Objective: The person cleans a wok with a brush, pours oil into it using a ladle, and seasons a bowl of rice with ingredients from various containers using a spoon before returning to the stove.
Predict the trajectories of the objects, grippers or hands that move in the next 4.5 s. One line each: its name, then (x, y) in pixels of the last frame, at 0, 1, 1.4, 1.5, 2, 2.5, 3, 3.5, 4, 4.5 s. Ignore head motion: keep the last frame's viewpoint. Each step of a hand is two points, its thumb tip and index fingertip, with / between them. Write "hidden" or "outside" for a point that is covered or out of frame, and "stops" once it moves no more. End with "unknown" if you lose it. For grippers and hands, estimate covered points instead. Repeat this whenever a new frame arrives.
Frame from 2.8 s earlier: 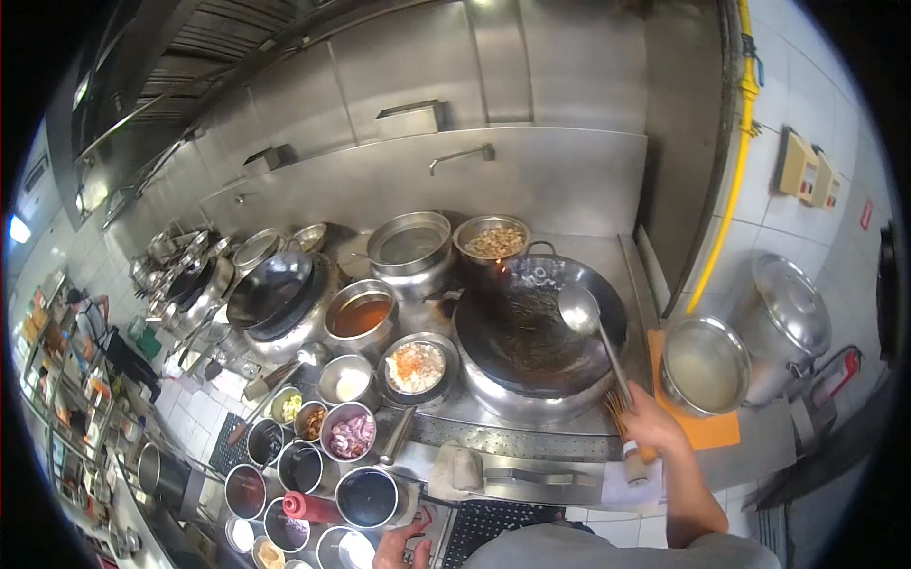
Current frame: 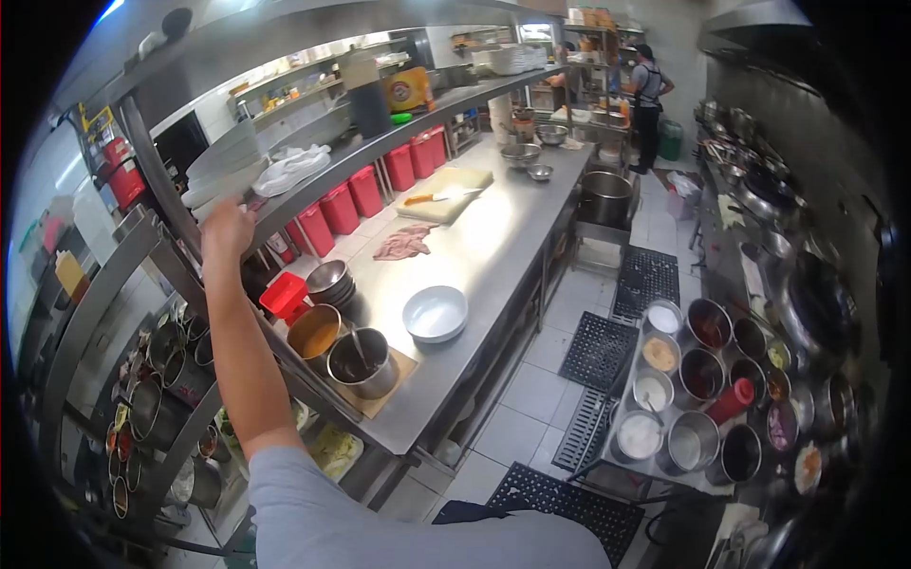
white paper tissue: hidden (657, 382) outside outside hidden hidden hidden hidden hidden hidden
left hand: (247, 212)/(241, 207) (560, 506)/(562, 461) unknown

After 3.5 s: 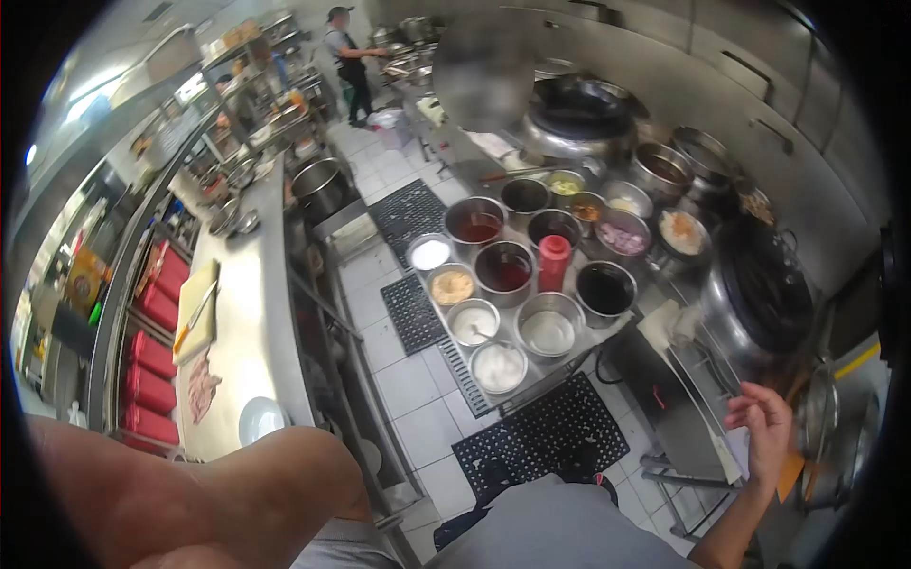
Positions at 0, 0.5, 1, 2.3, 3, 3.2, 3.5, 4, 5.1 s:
steel ladle with wooden handle: hidden (826, 400) (839, 365) (794, 316) (780, 317) stops
folded beige cloth: (682, 324) (682, 324) (676, 328) (708, 274) (703, 271) (696, 278) (693, 281) (694, 282) (691, 274)
left hand: outside (691, 322)/(687, 291) (692, 336)/(675, 311) (702, 258)/(713, 256) (692, 250)/(718, 253) (686, 258)/(712, 258) (682, 259)/(708, 260) (684, 260)/(709, 266) (680, 252)/(709, 258)
right hand: (753, 405)/(745, 386) (802, 470)/(820, 458) (812, 441)/(816, 434) (798, 375)/(804, 349) (743, 263)/(738, 262) (736, 265)/(733, 267) (732, 267)/(729, 269) (728, 271)/(728, 274) (731, 267)/(728, 264)

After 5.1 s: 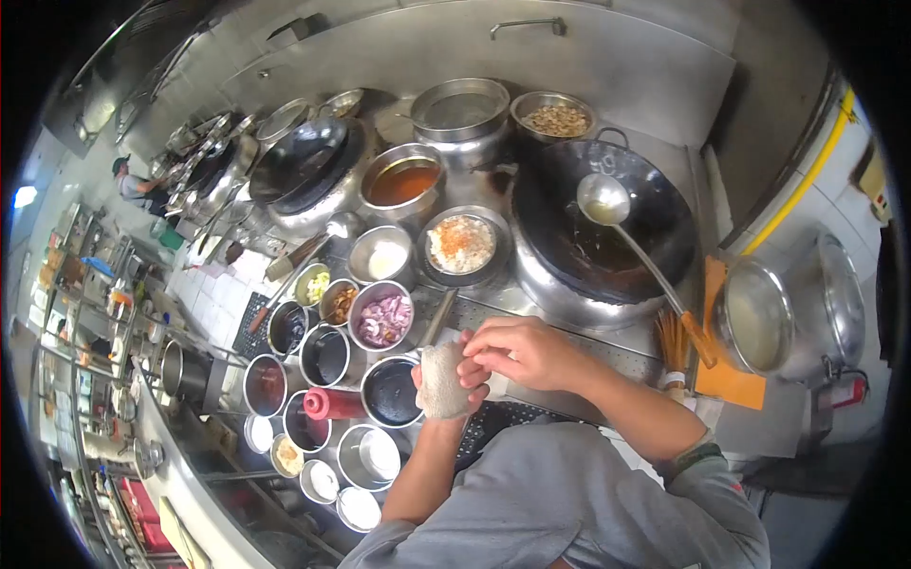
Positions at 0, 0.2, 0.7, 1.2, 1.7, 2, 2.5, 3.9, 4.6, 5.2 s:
folded beige cloth: (441, 380) (417, 384) (397, 376) (401, 369) (417, 376) (450, 362) hidden (461, 374) (468, 377) (473, 379)
left hand: (410, 367)/(460, 338) (395, 356)/(442, 331) (413, 327)/(446, 312) (398, 335)/(433, 317) (413, 338)/(447, 328) (453, 322)/(487, 319) (494, 314)/(528, 319) (440, 342)/(483, 345) (448, 343)/(500, 346) (448, 348)/(501, 348)
right hand: (481, 362)/(476, 355) (452, 383)/(444, 365) (412, 383)/(413, 367) (415, 372)/(422, 357) (462, 369)/(474, 364) (510, 376)/(516, 374) (523, 371)/(529, 365) (532, 386)/(539, 381) stops

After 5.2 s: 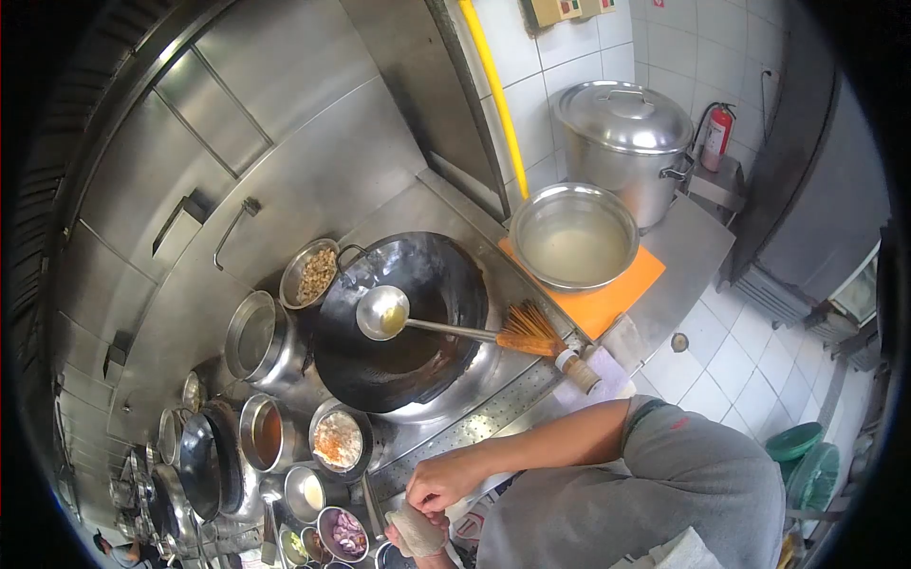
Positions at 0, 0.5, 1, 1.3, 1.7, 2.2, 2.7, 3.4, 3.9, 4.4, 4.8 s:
steel ladle with wooden handle: (444, 329) (444, 329) (444, 329) (444, 329) (444, 329) (444, 329) (444, 329) (444, 329) (440, 331) (448, 335) (445, 292)
folded beige cloth: (416, 529) (417, 529) (415, 527) (419, 527) (421, 524) (371, 523) (374, 531) (384, 524) (438, 443) (441, 405) (446, 411)
left hand: (380, 528)/(412, 495) (385, 527)/(413, 496) (385, 526)/(406, 490) (390, 526)/(411, 492) (385, 525)/(410, 491) (342, 530)/(349, 481) (347, 535)/(352, 492) (358, 529)/(372, 483) (401, 437)/(428, 426) (414, 386)/(436, 381) (430, 400)/(440, 387)
right hand: (430, 514)/(434, 507) (430, 514)/(433, 510) (430, 511)/(429, 511) (428, 510)/(434, 510) (425, 506)/(428, 506) (371, 521)/(355, 513) (366, 532)/(355, 526) (385, 513)/(381, 505) (491, 355)/(490, 360) (500, 363)/(493, 358) (517, 339)/(507, 312)

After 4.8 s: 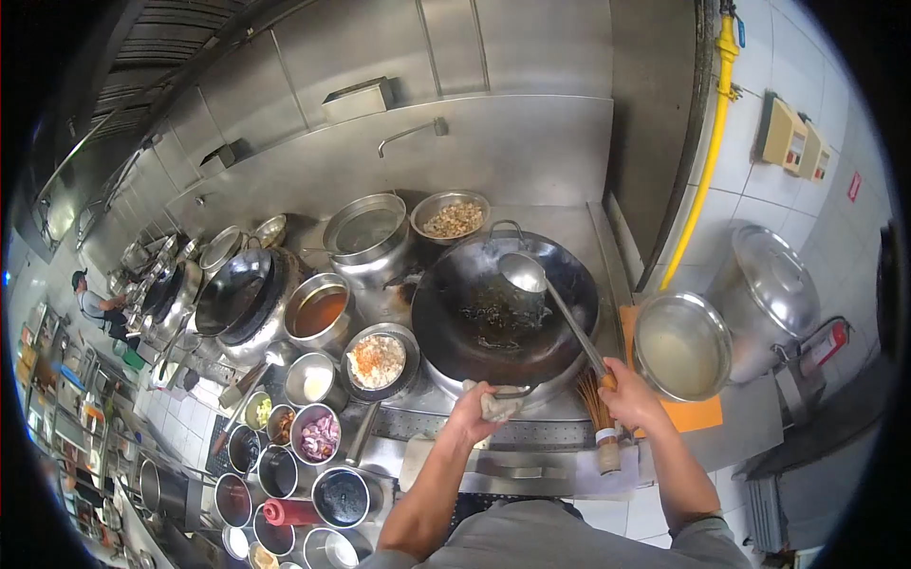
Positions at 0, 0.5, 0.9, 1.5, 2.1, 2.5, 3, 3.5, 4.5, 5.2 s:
steel ladle with wooden handle: (565, 313) (521, 274) (448, 251) (395, 220) (376, 208) (374, 213) (452, 299) (548, 289) (519, 338) (579, 323)
large black wok: (504, 312) (457, 297) (400, 282) (371, 264) (357, 259) (357, 259) (410, 285) (486, 314) stops
folded beige cloth: (498, 405) (485, 382) (428, 348) (385, 299) (363, 281) (370, 284) (439, 362) (484, 413) (516, 400) (432, 461)
left hand: (495, 388)/(507, 383) (471, 362)/(488, 355) (412, 331)/(428, 322) (373, 288)/(383, 275) (352, 274)/(360, 256) (359, 277)/(368, 261) (426, 342)/(449, 338) (478, 395)/(494, 392) (506, 375)/(522, 380) (435, 456)/(422, 447)
right hand: (603, 390)/(608, 365) (584, 344)/(580, 308) (493, 306)/(485, 273) (407, 251)/(399, 238) (381, 232)/(376, 222) (375, 246)/(373, 232) (470, 350)/(468, 338) (585, 357)/(586, 324) (565, 371)/(562, 370) (607, 406)/(615, 379)

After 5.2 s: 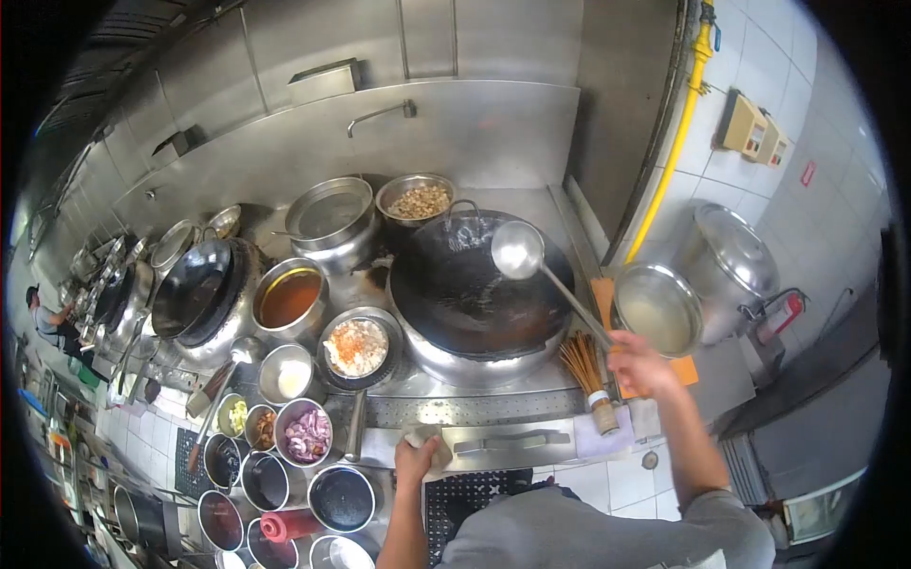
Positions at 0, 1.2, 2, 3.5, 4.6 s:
steel ladle with wooden handle: (565, 292) (369, 292) (534, 302) (551, 299) (469, 279)
left hand: (434, 439)/(415, 432) (428, 475)/(392, 461) (541, 375)/(528, 346) (520, 475)/(512, 463) (343, 374)/(347, 381)
right hand: (613, 360)/(612, 337) (409, 339)/(403, 317) (575, 363)/(572, 341) (607, 358)/(598, 329) (539, 335)/(526, 315)

